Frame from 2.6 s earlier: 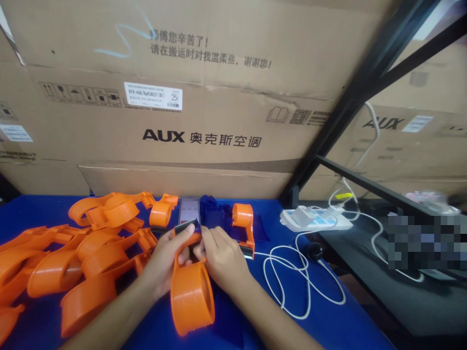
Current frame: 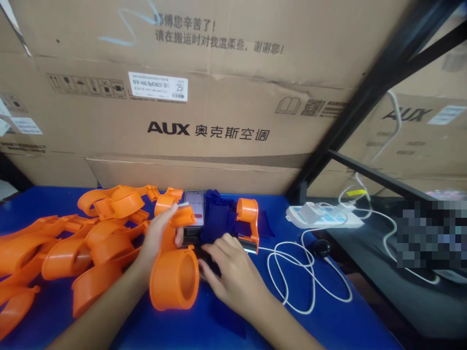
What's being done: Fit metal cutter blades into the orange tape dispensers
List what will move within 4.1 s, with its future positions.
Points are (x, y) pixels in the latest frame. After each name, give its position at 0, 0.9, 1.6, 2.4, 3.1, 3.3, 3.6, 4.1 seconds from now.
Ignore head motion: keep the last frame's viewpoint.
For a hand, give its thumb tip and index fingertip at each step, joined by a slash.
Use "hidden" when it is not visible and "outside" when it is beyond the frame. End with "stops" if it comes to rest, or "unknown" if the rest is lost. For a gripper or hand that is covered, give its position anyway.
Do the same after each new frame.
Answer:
orange tape dispenser: (174, 264) (178, 272) (164, 259) (197, 234) (267, 210) (265, 210) (262, 207) hidden
metal cutter blade: (183, 205) (195, 215) hidden hidden hidden hidden hidden hidden
left hand: (178, 202)/(187, 221) (190, 210)/(189, 226) (167, 197)/(181, 218) (172, 206)/(183, 203) (215, 255)/(221, 237) (214, 253)/(221, 237) (214, 249)/(219, 236) (215, 249)/(220, 237)
right hand: (203, 259)/(201, 252) (197, 214)/(193, 215) (200, 272)/(198, 278) (205, 257)/(204, 243) (273, 203)/(273, 219) (275, 206)/(276, 210) (252, 206)/(254, 192) (245, 212)/(240, 193)

